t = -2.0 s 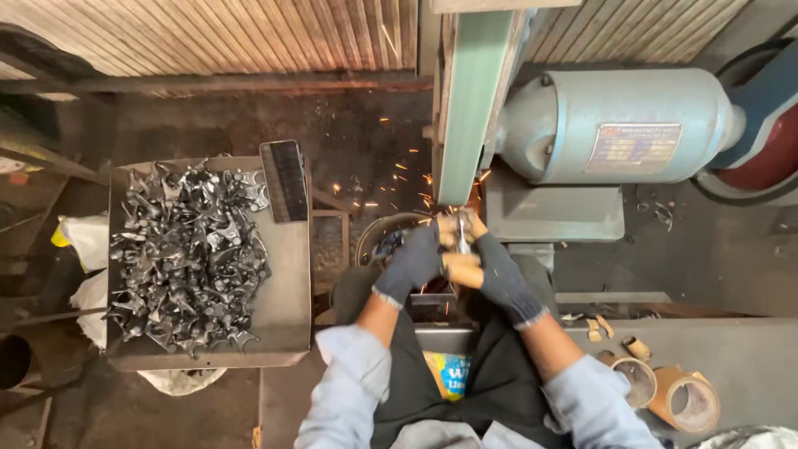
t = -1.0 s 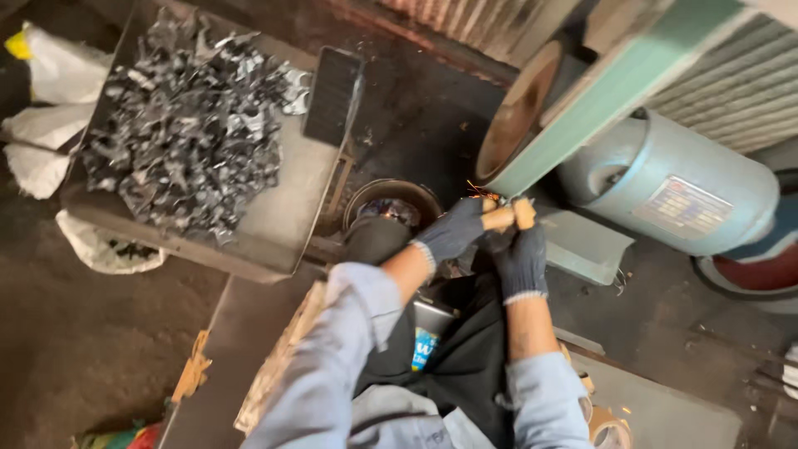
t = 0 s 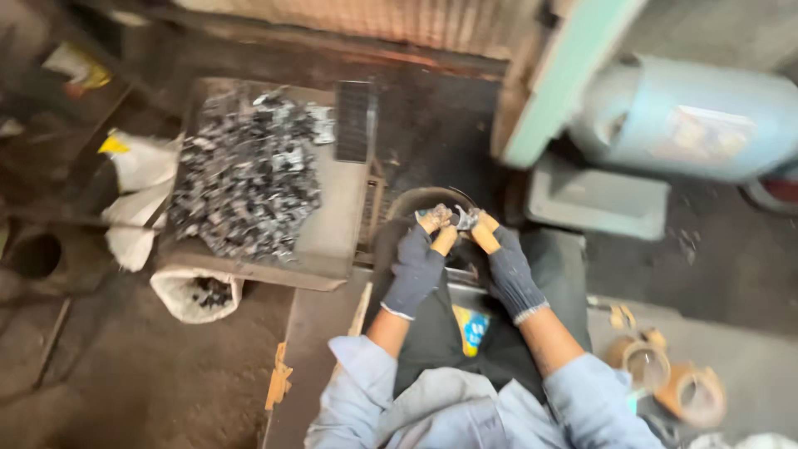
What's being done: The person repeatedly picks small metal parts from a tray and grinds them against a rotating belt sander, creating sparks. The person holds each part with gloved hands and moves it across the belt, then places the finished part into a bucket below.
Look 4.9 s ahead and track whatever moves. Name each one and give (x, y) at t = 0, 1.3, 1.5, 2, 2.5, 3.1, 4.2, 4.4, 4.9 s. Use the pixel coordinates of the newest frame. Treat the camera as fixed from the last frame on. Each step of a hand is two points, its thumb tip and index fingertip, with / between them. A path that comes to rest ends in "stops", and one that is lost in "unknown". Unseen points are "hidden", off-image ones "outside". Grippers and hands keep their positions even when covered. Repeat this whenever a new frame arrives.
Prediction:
small forked metal part: (463, 220) (508, 176) (534, 178) (501, 185) (497, 177) (496, 175) (510, 185) (502, 181) (500, 208)
left hand: (436, 226)/(431, 208) (506, 182)/(506, 183) (517, 194)/(523, 194) (501, 201)/(501, 193) (492, 198)/(480, 200) (495, 181)/(500, 177) (507, 207)/(516, 191) (499, 180)/(506, 182) (501, 228)/(492, 181)
right hand: (479, 228)/(467, 217) (516, 178)/(503, 183) (544, 182)/(538, 175) (507, 188)/(498, 186) (507, 175)/(493, 179) (501, 177)/(491, 182) (503, 202)/(498, 179) (491, 195)/(488, 190) (500, 216)/(496, 203)

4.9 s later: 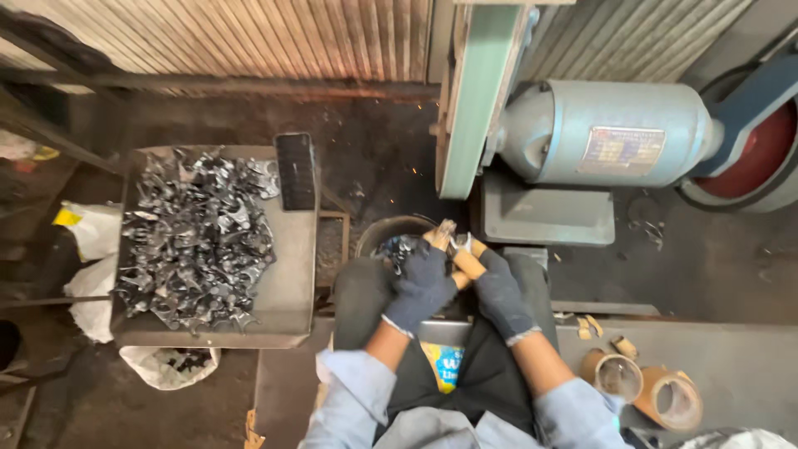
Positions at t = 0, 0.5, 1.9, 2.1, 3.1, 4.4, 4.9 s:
small forked metal part: (459, 242) (452, 211) (476, 203) (476, 200) hidden hidden hidden
small forked metal part: (243, 319) hidden hidden hidden (444, 279) (467, 204) (487, 268)
left hand: (463, 262)/(446, 218) (454, 228)/(465, 225) (479, 210)/(485, 222) (478, 210)/(486, 216) (446, 287)/(431, 256) (461, 209)/(464, 207) (481, 286)/(472, 254)
right hand: (459, 251)/(455, 237) (446, 228)/(447, 221) (494, 200)/(494, 208) (495, 192)/(488, 201) (456, 261)/(452, 248) (472, 210)/(467, 207) (503, 263)/(504, 250)

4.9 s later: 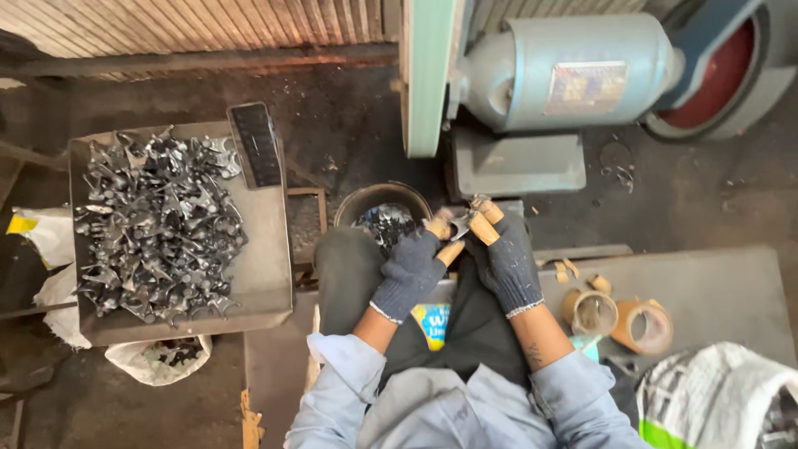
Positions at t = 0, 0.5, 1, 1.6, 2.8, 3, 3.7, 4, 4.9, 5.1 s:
small forked metal part: (460, 224) (632, 307) hidden hidden hidden hidden hidden hidden hidden hidden
small forked metal part: hidden hidden hidden hidden (416, 173) (429, 166) (440, 195) (440, 183) (429, 175) (423, 167)
left hand: (457, 243)/(445, 213) (467, 294)/(463, 271) (430, 283)/(422, 260) (236, 231)/(240, 231) (420, 177)/(415, 174) (424, 164)/(429, 160) (442, 202)/(429, 187) (439, 199)/(435, 188) (435, 189)/(435, 182) (419, 179)/(422, 173)
right hand: (476, 218)/(476, 205) (627, 326)/(629, 294) (610, 338)/(627, 297) (386, 264)/(388, 250) (427, 169)/(413, 174) (441, 172)/(433, 172) (448, 187)/(449, 172) (440, 189)/(443, 177) (434, 178)/(423, 172) (425, 170)/(417, 172)

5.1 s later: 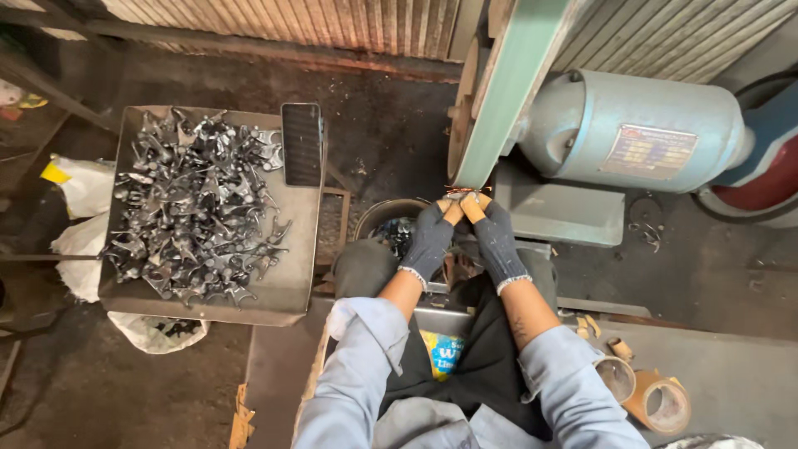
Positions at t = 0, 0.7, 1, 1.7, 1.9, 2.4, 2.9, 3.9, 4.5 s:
small forked metal part: (463, 196) (471, 221) (472, 219) (468, 225) (469, 244) (464, 201) (463, 219) (457, 198) (485, 193)
left hand: (456, 206)/(460, 201) (473, 234)/(473, 216) (475, 234)/(476, 214) (461, 247)/(462, 214) (472, 259)/(468, 221) (463, 205)/(474, 209) (473, 248)/(471, 210) (466, 229)/(469, 230) (484, 206)/(491, 215)
right hand: (465, 199)/(455, 199) (470, 227)/(466, 220) (479, 236)/(475, 216) (466, 248)/(465, 235) (478, 246)/(455, 239) (456, 213)/(453, 206) (466, 219)/(456, 218) (457, 200)/(452, 204) (494, 183)/(488, 189)

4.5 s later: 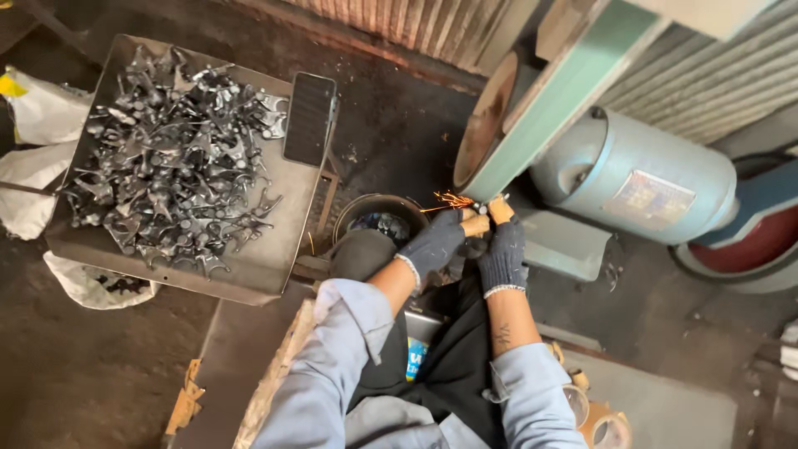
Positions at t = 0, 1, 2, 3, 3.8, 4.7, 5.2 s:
small forked metal part: (266, 205) hidden hidden (463, 203) (479, 205) (460, 204) (474, 210)
left hand: (482, 220)/(486, 230) (318, 145)/(315, 132) (315, 211)/(312, 197) (443, 225)/(435, 218) (477, 214)/(475, 211) (444, 224)/(443, 218) (475, 229)/(475, 220)
right hand: (496, 199)/(488, 204) (424, 268)/(424, 253) (402, 287)/(410, 261) (469, 199)/(447, 200) (487, 208)/(478, 204) (464, 208)/(456, 222) (480, 217)/(462, 210)

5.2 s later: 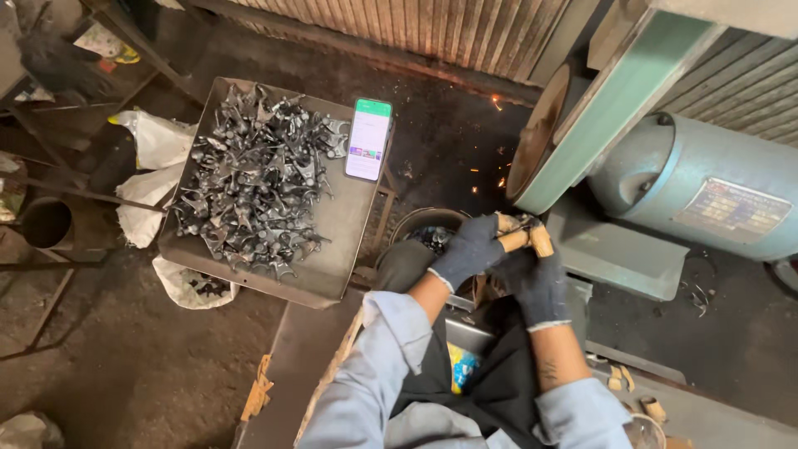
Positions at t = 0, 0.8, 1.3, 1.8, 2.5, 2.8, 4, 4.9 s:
small forked metal part: (529, 223) (538, 223) (524, 247) (516, 223) (533, 238) (519, 218) (539, 229) hidden
left hand: (530, 242)/(531, 233) (533, 236)/(533, 230) (520, 253)/(527, 225) (515, 251)/(525, 238) (530, 269)/(537, 256) (521, 232)/(527, 230) (537, 242)/(537, 256) (342, 224)/(341, 227)
right hand: (535, 230)/(516, 223) (548, 227)/(539, 217) (518, 261)/(516, 246) (509, 229)/(504, 239) (516, 262)/(514, 244) (517, 226)/(510, 219) (548, 239)/(536, 238) (456, 294)/(463, 273)

